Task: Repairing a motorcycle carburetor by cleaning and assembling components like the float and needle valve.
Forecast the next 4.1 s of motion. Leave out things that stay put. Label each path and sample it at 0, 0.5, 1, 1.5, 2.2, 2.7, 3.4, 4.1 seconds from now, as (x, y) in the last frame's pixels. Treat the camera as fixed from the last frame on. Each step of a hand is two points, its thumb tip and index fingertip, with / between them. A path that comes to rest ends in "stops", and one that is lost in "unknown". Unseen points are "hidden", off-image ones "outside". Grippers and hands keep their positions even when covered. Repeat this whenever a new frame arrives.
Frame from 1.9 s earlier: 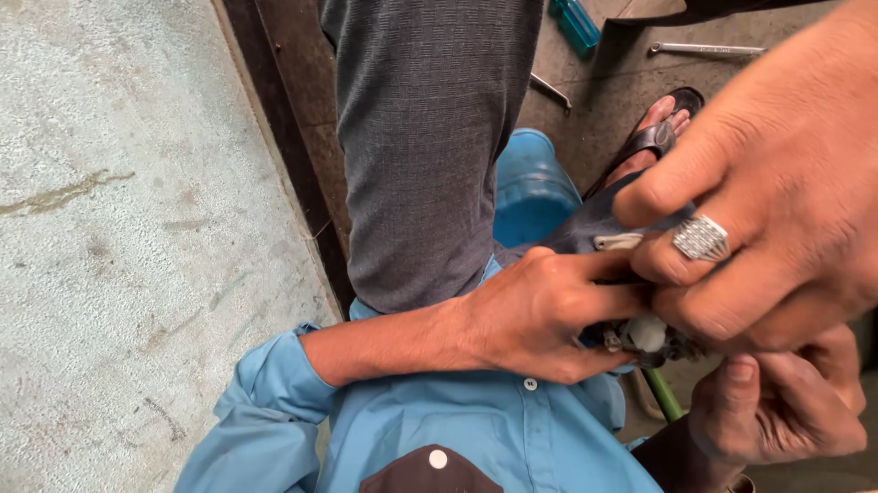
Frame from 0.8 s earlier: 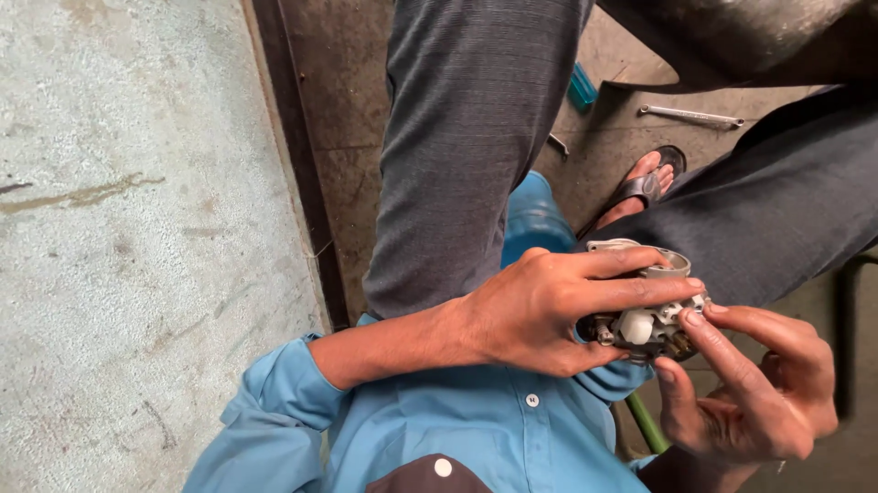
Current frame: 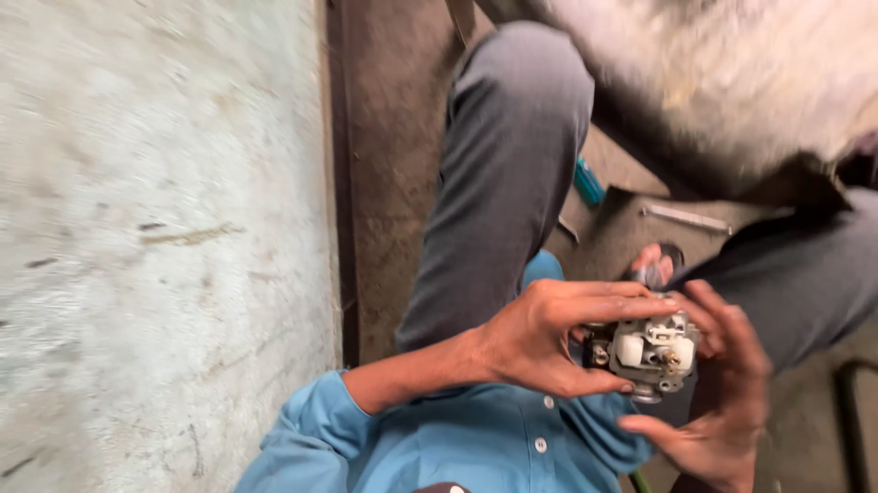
metal carburetor body with white float: (648, 351) (659, 335) (645, 353) (636, 338) (624, 407) (603, 431) (588, 447) (566, 461)
tiny metal float pin: hidden hidden hidden (831, 298) (710, 405) (644, 463) hidden hidden
left hand: (618, 384)/(661, 304) (639, 382)/(650, 283) (599, 427)/(679, 279) (605, 411)/(672, 279) (564, 475)/(664, 369) (543, 477)/(638, 416) (517, 481)/(620, 436) (495, 486)/(631, 434)
right hand: (618, 415)/(732, 307) (599, 368)/(723, 296) (588, 402)/(728, 301) (845, 309)/(847, 297) (851, 383)/(844, 390) (646, 477)/(669, 464) outside (605, 474)/(589, 433)

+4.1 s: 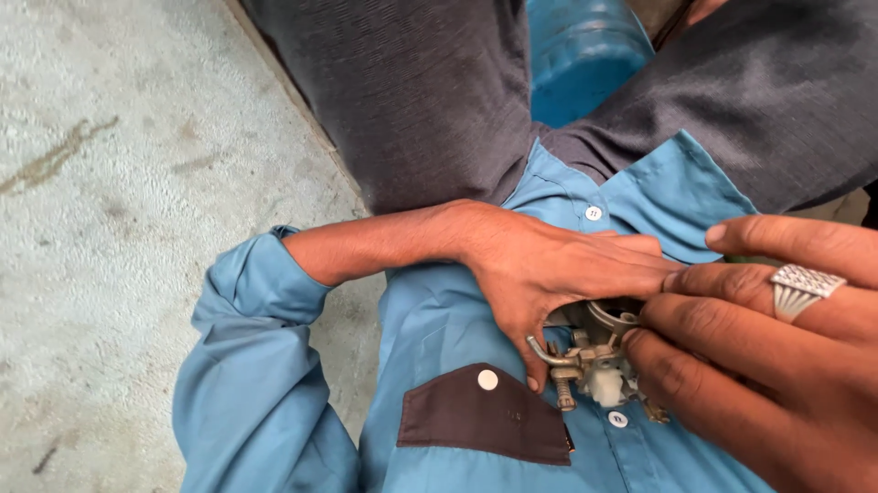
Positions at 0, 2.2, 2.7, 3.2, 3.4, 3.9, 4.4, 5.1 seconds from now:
metal carburetor body with white float: (606, 364) (576, 247) (582, 248) (593, 249) (596, 255) (706, 383) (689, 387) (685, 389)
tiny metal float pin: hidden hidden hidden (725, 380) (710, 369) hidden hidden hidden
left hand: (525, 401)/(695, 318) (675, 388)/(679, 320) (684, 374)/(670, 323) (685, 381)/(697, 321) (672, 383)/(698, 332) (705, 400)/(723, 368) (703, 413)/(723, 382) (694, 410)/(727, 377)
right hand: (648, 404)/(625, 352) (746, 438)/(746, 415) (755, 431)/(757, 409) (727, 409)/(739, 385) (723, 404)/(738, 370) (712, 393)/(756, 375) (730, 411)/(733, 386) (722, 396)/(750, 375)

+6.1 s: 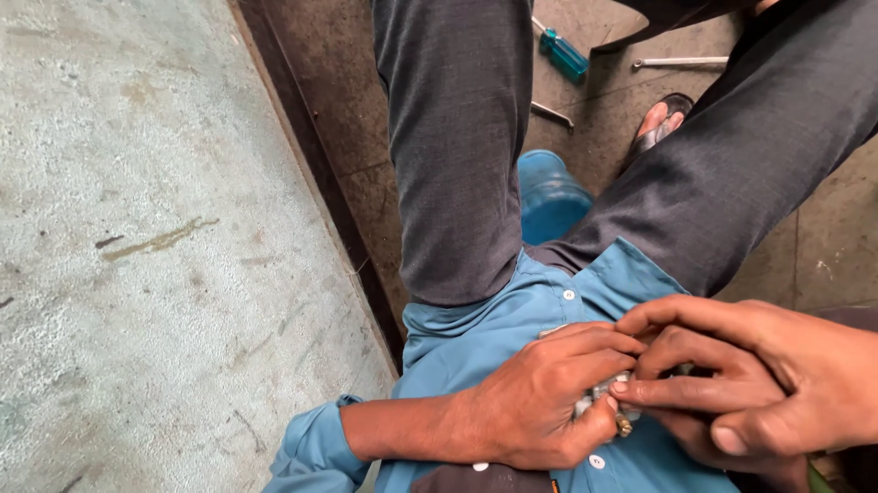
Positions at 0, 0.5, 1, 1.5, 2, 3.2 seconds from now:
metal carburetor body with white float: (604, 393) (604, 387) (594, 385) (539, 283) (487, 264) outside
teal-handled screwdriver: (562, 53) (562, 53) (562, 53) (562, 53) (562, 53) (618, 180)
left hand: (612, 407)/(628, 375) (627, 424)/(635, 373) (616, 424)/(612, 374) (580, 338)/(575, 284) (510, 319)/(513, 247) outside
right hand: (727, 449)/(621, 335) (683, 432)/(640, 326) (609, 407)/(620, 331) (566, 308)/(583, 250) (689, 187)/(673, 174) (624, 181)/(633, 180)

